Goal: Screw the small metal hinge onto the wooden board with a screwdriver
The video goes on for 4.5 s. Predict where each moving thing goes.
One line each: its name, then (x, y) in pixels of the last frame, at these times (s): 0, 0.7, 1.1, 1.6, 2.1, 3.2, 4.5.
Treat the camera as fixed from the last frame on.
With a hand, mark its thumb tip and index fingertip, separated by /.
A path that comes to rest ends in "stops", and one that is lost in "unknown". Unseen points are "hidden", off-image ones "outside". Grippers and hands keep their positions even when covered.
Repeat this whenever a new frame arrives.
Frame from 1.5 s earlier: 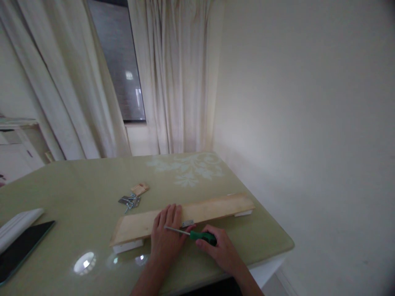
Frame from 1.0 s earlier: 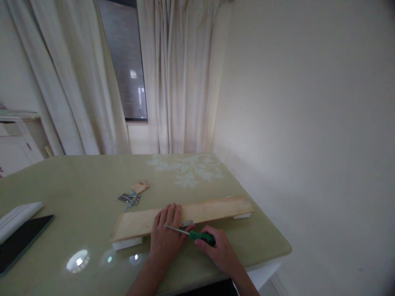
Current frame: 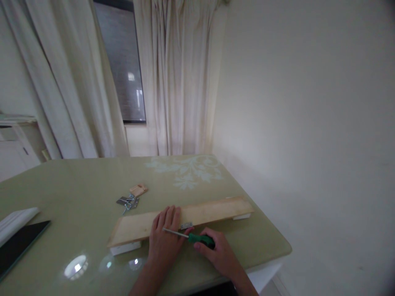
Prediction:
green-handled screwdriver: (194, 238) (194, 238) (194, 239) (208, 224) stops
left hand: (187, 223)/(180, 209) (187, 223)/(179, 209) (185, 224)/(180, 209) (186, 227)/(191, 224) stops
right hand: (193, 243)/(198, 244) (193, 245)/(198, 245) (192, 244)/(198, 245) (209, 229)/(212, 241) (210, 226)/(210, 236) stops

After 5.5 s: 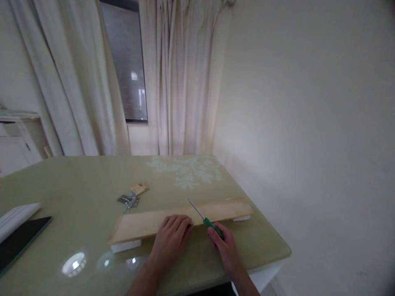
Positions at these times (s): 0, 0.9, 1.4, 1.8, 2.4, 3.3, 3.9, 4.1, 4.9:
green-handled screwdriver: (207, 222) (206, 222) (206, 223) (206, 224) (204, 225) (202, 227) (200, 227) (199, 226) (202, 211)
left hand: (190, 226)/(192, 222) (186, 227)/(192, 226) (191, 227)/(193, 225) (189, 225)/(192, 224) (187, 225)/(191, 224) (190, 226)/(192, 224) (189, 225)/(191, 225) (185, 221)/(185, 224) (187, 225)/(185, 228)
right hand: (208, 227)/(209, 238) (207, 227)/(208, 236) (207, 228)/(208, 238) (206, 228)/(208, 238) (205, 230)/(207, 238) (203, 231)/(207, 241) (202, 232)/(203, 232) (204, 230)/(206, 228) (201, 203)/(206, 207)

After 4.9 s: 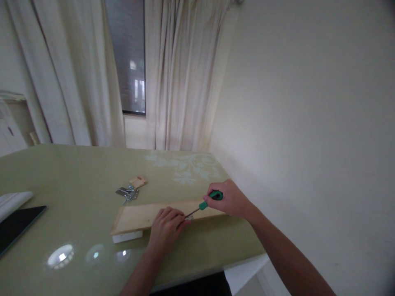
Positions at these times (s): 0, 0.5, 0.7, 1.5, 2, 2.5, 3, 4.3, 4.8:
green-handled screwdriver: (204, 205) (197, 206) (196, 204) (193, 204) (192, 200) (190, 201) (192, 200) (188, 199) (191, 201)
right hand: (204, 198)/(208, 201) (196, 199)/(202, 200) (195, 196)/(201, 197) (191, 198)/(197, 197) (185, 196)/(197, 191) (188, 202)/(193, 195) (180, 191)/(195, 189) (180, 199)/(189, 191) (180, 196)/(195, 191)

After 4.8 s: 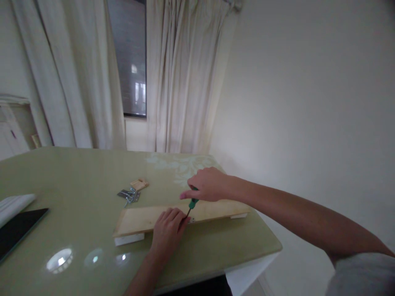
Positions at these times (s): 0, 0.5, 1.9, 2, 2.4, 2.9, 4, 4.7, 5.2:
green-handled screwdriver: (193, 203) (192, 202) (190, 200) (189, 200) (200, 189) (197, 183) (198, 188) (192, 193) (195, 196)
left hand: (187, 215)/(184, 221) (187, 215)/(184, 221) (190, 219)/(183, 220) (189, 218)/(183, 220) (184, 224)/(183, 222) (184, 224)/(183, 229) (187, 217)/(187, 220) stops
right hand: (182, 198)/(196, 193) (183, 195)/(195, 191) (191, 201)/(182, 193) (190, 203)/(183, 195) (195, 185)/(197, 181) (194, 177)/(199, 179) (191, 189)/(196, 189) (190, 197)/(184, 196) (189, 192)/(193, 191)

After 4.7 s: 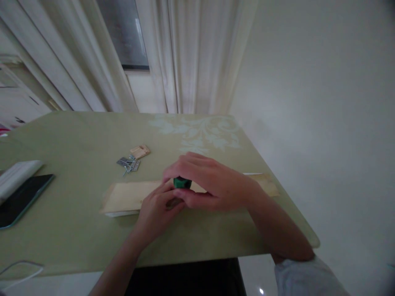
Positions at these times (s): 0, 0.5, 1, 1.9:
green-handled screwdriver: (182, 184) (192, 183) (186, 191) (184, 185)
right hand: (176, 193)/(168, 189) (180, 179)/(190, 175) (179, 194)/(170, 185) (165, 179)/(176, 173)

